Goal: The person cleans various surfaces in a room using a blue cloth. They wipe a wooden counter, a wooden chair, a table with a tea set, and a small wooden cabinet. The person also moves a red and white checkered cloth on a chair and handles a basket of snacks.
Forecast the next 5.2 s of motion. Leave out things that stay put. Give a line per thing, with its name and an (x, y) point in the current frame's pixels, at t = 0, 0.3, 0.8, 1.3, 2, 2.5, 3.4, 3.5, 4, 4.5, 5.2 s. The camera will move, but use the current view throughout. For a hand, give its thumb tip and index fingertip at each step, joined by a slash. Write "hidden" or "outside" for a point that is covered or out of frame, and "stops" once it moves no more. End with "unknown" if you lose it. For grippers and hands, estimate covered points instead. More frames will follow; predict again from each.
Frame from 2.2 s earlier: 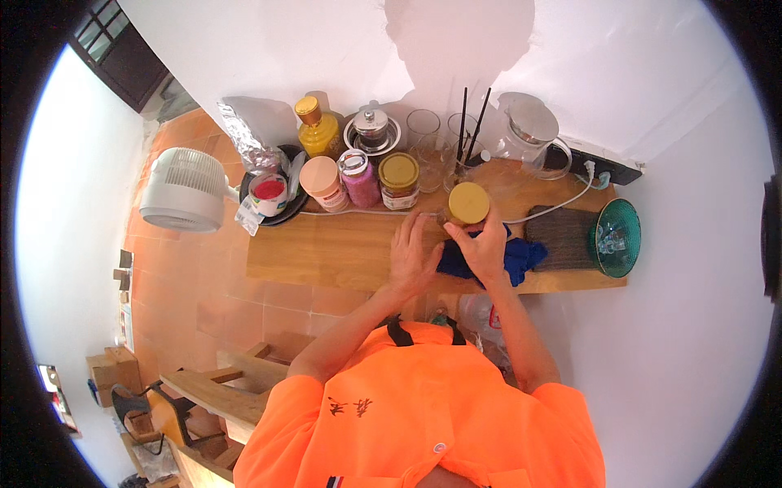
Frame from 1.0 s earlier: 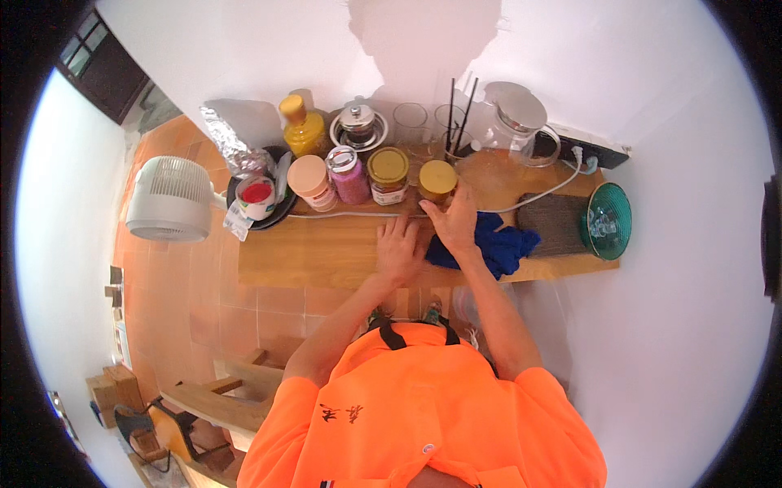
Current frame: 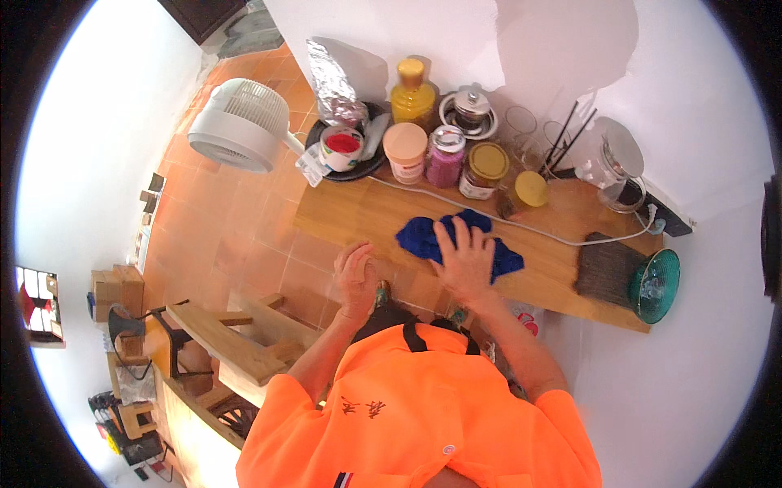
blue cleaning cloth: (455, 243) (356, 212) (426, 241) (489, 269) (415, 251) (367, 214) (277, 140) (267, 144) (317, 139) (270, 164) (455, 261)
left hand: (368, 265)/(369, 248) (308, 246)/(307, 232) (300, 228)/(298, 213) (290, 201)/(287, 189) (320, 144)/(320, 132) (327, 145)/(330, 133) (278, 150)/(288, 132) (291, 147)/(307, 135) (310, 147)/(329, 137) (258, 174)/(274, 149) (405, 264)/(421, 235)
right hand: (435, 260)/(441, 226) (340, 227)/(340, 194) (419, 268)/(417, 235) (482, 286)/(485, 257) (427, 244)/(443, 226) (376, 206)/(397, 190) (348, 217)/(355, 197) (355, 215)/(362, 196) (371, 176)/(364, 181) (369, 180)/(366, 184) (430, 269)/(442, 242)

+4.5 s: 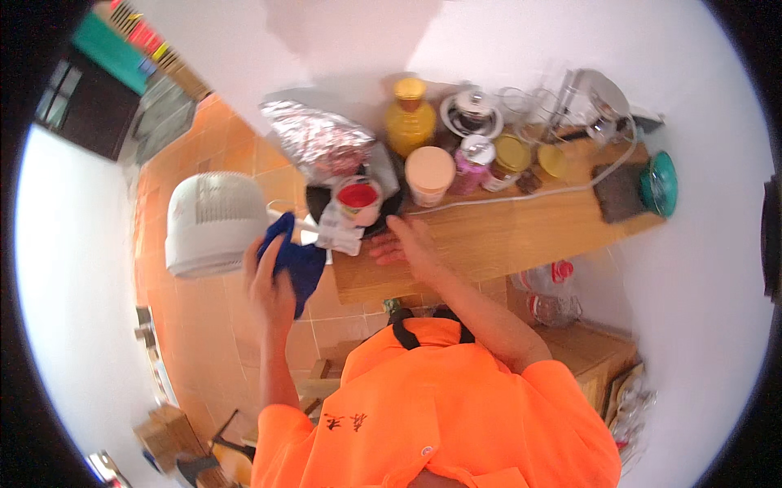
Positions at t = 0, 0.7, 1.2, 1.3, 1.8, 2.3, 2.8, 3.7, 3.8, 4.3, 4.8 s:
blue cleaning cloth: (295, 260) (509, 255) (598, 241) (552, 251) (369, 299) (586, 242) (620, 234) (452, 292) (438, 292) (397, 281) (407, 306)
left hand: (280, 275)/(284, 240) (475, 282)/(478, 250) (426, 284)/(438, 267) (414, 284)/(426, 267) (385, 297)/(397, 287) (478, 283)/(491, 279) (514, 290)/(524, 286) (463, 358)/(463, 350) (460, 365)/(458, 358) (468, 384)/(466, 379) (462, 380)/(459, 376)
right hand: (392, 221)/(385, 225) (493, 273)/(497, 245) (589, 243)/(598, 241) (550, 248)/(559, 243) (387, 273)/(367, 274) (601, 234)/(593, 223) (634, 231)/(632, 229) (447, 270)/(441, 275) (432, 270)/(426, 276) (390, 255)/(383, 260) (395, 294)/(392, 296)

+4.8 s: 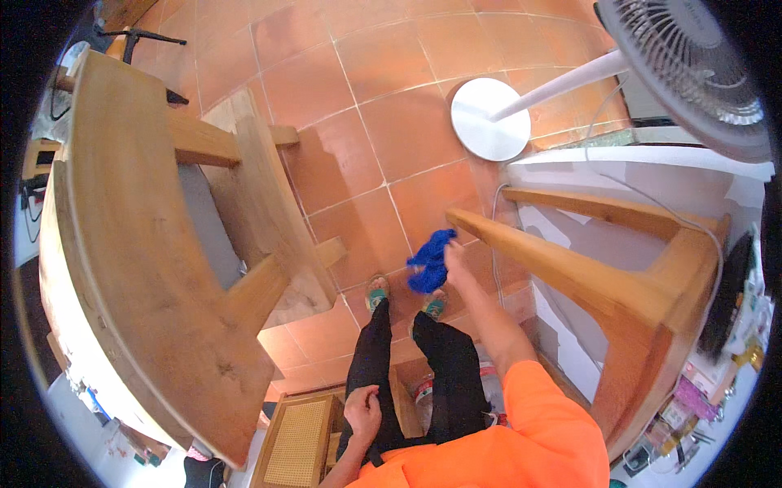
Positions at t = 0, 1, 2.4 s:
blue cleaning cloth: (431, 260) (479, 214) (594, 226)
left hand: (371, 394)/(375, 388) (376, 385)/(381, 379) (388, 394)/(390, 388)
right hand: (447, 240)/(440, 235) (458, 228)/(461, 226) (579, 214)/(571, 214)

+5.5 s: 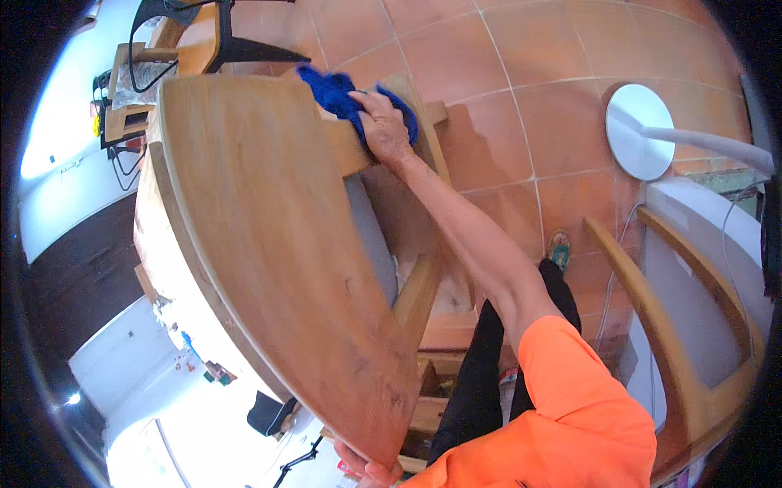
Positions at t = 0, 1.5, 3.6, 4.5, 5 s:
blue cleaning cloth: (351, 101) (413, 412) (394, 90) (458, 231) (515, 248)
left hand: (362, 470)/(334, 428) (355, 443)/(347, 399) (364, 389)/(315, 365) (366, 398)/(321, 370) (404, 411)/(362, 381)
right hand: (356, 118)/(351, 93) (413, 437)/(400, 434) (412, 114)/(409, 103) (456, 251)/(454, 240) (522, 244)/(519, 226)

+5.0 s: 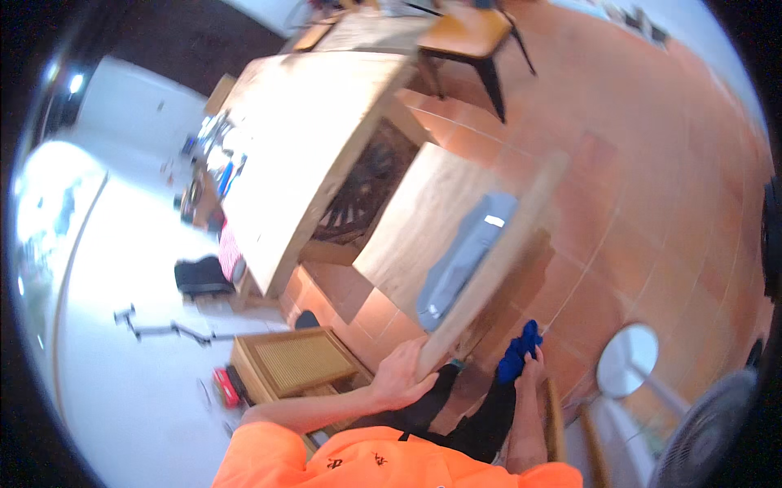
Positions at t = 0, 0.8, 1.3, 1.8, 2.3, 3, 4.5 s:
blue cleaning cloth: (519, 351) (399, 358) (328, 383) (278, 353) (254, 323) (248, 277) (244, 213)
left hand: (436, 375)/(426, 338) (389, 380)/(399, 373) (333, 393)/(340, 385) (278, 361)/(293, 350) (261, 331)/(265, 326) (250, 280)/(257, 281) (259, 255)/(263, 256)
right hand: (526, 353)/(532, 342) (371, 353)/(388, 321) (300, 376)/(304, 357) (267, 363)/(271, 347) (236, 317)/(242, 309) (231, 266)/(236, 262) (241, 221)/(245, 219)

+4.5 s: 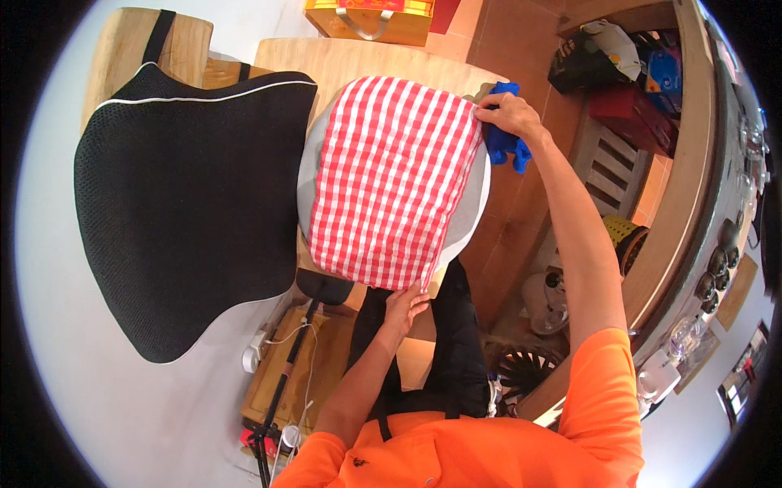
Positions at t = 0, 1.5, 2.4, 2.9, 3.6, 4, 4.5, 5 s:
blue cleaning cloth: (505, 132) (504, 116) (316, 25) (315, 62) stops
red and white checkered cloth: (391, 181) (396, 183) (407, 183) (405, 190) (403, 185) (356, 182) (405, 184) (402, 183)
left hand: (418, 281)/(419, 284) (395, 301)/(389, 301) (336, 257)/(327, 254) (335, 259)/(327, 256) (336, 315)/(325, 314) (369, 347)/(364, 340) (429, 296)/(433, 284) (434, 289)/(438, 278)
right hand: (475, 113)/(480, 107) (505, 117)/(500, 105) (344, 19)/outside (370, 86)/(350, 84) (417, 28)/(396, 30) (459, 46)/(431, 44) (487, 127)/(479, 121) (483, 128)/(476, 120)

